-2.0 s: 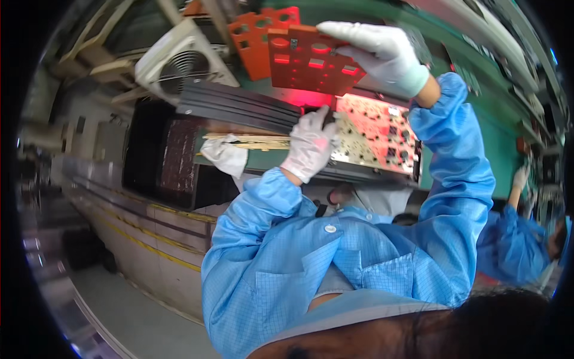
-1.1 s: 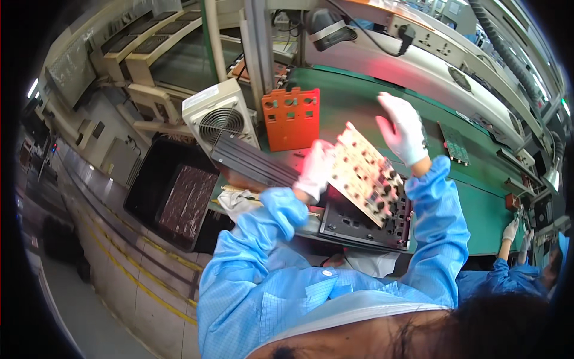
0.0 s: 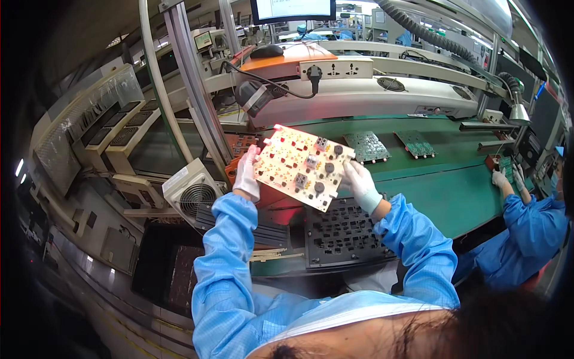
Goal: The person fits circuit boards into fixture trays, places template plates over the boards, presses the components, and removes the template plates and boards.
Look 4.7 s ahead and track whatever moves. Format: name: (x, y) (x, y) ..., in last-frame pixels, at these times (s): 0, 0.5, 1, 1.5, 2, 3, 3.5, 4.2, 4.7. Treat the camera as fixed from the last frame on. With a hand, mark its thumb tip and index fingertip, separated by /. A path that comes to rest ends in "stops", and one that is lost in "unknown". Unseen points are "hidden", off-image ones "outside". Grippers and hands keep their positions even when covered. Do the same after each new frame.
cream circuit board with green underside: (302, 167) (268, 209) (264, 208) (260, 197) (254, 223) (249, 254) (326, 164) (336, 151) (336, 151)
black fixture tray: (348, 232) (348, 232) (348, 232) (348, 232) (348, 232) (348, 232) (348, 232) (346, 227) (268, 242)
left hand: (251, 148)/(259, 148) (229, 212)/(222, 203) (227, 212)/(220, 201) (226, 202)/(217, 195) (215, 204)/(211, 205) (212, 258)/(211, 255) (309, 247)/(294, 233) (315, 239)/(306, 238) (239, 270)/(235, 255)
right hand: (342, 164)/(337, 162) (301, 220)/(300, 209) (299, 223)/(300, 212) (296, 211)/(300, 203) (287, 224)/(288, 227) (278, 249)/(278, 251) (342, 175)/(339, 172) (387, 205)/(397, 195) (328, 232)/(327, 193)

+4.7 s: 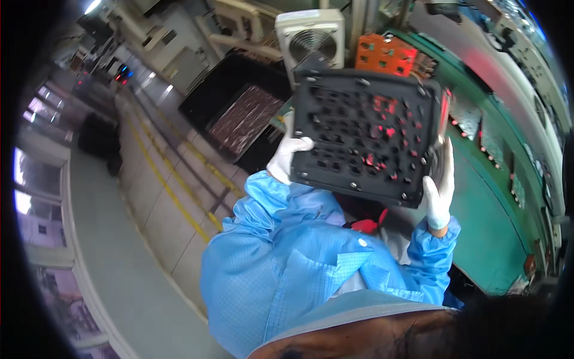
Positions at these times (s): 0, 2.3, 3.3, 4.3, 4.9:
black fixture tray: (366, 136) (235, 134) stops
left hand: (310, 141)/(316, 123) (210, 203)/(231, 205) (378, 176)/(381, 175) (388, 175)/(389, 170) (389, 176)/(391, 172)
right hand: (425, 175)/(449, 140) (434, 291)/(422, 278) (438, 179)/(436, 174) (424, 76)/(428, 77) (420, 72)/(426, 73)

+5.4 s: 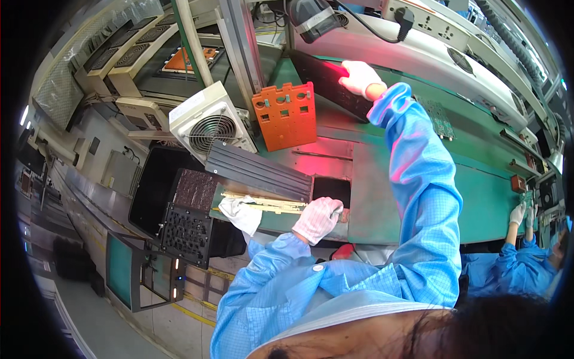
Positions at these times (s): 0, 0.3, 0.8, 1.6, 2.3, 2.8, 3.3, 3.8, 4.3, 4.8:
black fixture tray: (330, 85) (366, 96) (400, 130) (378, 202) (373, 206) stops
orange template plate: hidden hidden hidden (371, 195) (374, 197) (374, 197) (374, 197) (377, 197) (367, 139) (283, 130)
cream circuit board with green underside: hidden hidden hidden (359, 223) (371, 226) (371, 226) (371, 226) (371, 226) (371, 226) (370, 199)
thin metal clamp bar: hidden hidden hidden (400, 204) (420, 169) (422, 176) (424, 186) stops
left hand: (339, 210)/(338, 208) (338, 209)/(337, 207) (340, 208)/(342, 203) (330, 227)/(320, 225) (340, 163)/(344, 160) (345, 157)/(344, 157) (345, 183)/(351, 178) (340, 205)/(347, 194) (341, 200)/(344, 187) (355, 203)/(354, 197)
right hand: (340, 80)/(343, 70) (377, 81)/(383, 74) (413, 114)/(416, 107) (391, 229)/(391, 219) (418, 169)/(417, 166) (409, 181)/(408, 163) (412, 222)/(414, 193) (408, 203)/(412, 184) (398, 145)/(402, 123) (294, 109)/(278, 101)

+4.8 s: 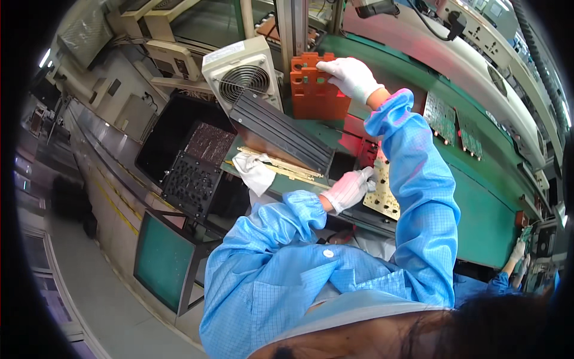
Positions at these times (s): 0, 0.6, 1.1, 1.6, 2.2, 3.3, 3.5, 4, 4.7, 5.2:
cream circuit board with green underside: (384, 187) (382, 111) (390, 102) (375, 103) (320, 121) (307, 125) (310, 141) (313, 129) (293, 166) (393, 115)
left hand: (370, 186)/(370, 180) (339, 85)/(340, 78) (338, 61)/(341, 54) (325, 54)/(333, 62) (273, 112)/(266, 101) (277, 90)/(272, 89) (281, 98)/(273, 108) (277, 85)/(273, 95) (261, 139)/(252, 141) (329, 174)/(325, 157)
right hand: (331, 79)/(318, 67) (435, 115)/(449, 109) (431, 133)/(422, 125) (418, 134)/(410, 127) (349, 154)/(349, 140) (354, 144)/(352, 144) (341, 161)/(339, 164) (338, 153)/(334, 160) (327, 173)/(329, 178) (430, 131)/(436, 123)

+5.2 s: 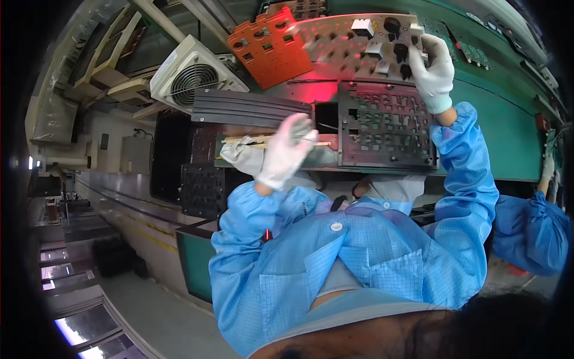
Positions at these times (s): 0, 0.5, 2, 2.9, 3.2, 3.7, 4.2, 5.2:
black fixture tray: (204, 190) (204, 190) hidden hidden (201, 223) (219, 254) (217, 255) hidden
black fixture tray: (387, 126) (387, 125) (178, 215) (192, 214) (187, 260) (194, 280) stops
cream circuit board with green underside: (357, 47) (379, 22) hidden hidden hidden hidden hidden hidden
left hand: (313, 134)/(304, 118) (352, 123)/(335, 120) (206, 196)/(206, 204) (220, 218)/(224, 219) (227, 270)/(230, 267) (228, 298)/(235, 293) (229, 305)/(229, 302) (337, 215)/(330, 181)
right hand: (404, 48)/(407, 37) (382, 41)/(382, 31) (278, 218)/(273, 215) (230, 174)/(230, 171) (232, 229)/(233, 217) (235, 266)/(240, 260) (244, 248)/(253, 244) (312, 192)/(308, 182)

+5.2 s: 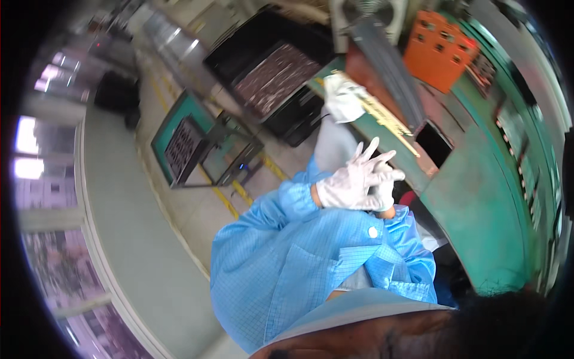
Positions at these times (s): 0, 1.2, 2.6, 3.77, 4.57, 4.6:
black fixture tray with board and orange template: (482, 70) (482, 70) (482, 70) (478, 65) (491, 174) (488, 177)
left hand: (383, 206)/(398, 175) (442, 189)/(454, 143) (364, 116)/(363, 100) (420, 164)/(426, 158) (433, 141)/(423, 156) (429, 147)/(416, 159)
right hand: (361, 171)/(364, 161) (406, 198)/(405, 198) (400, 173)/(412, 158) (488, 94)/(489, 100) (481, 219)/(484, 221) (476, 222)/(479, 221)

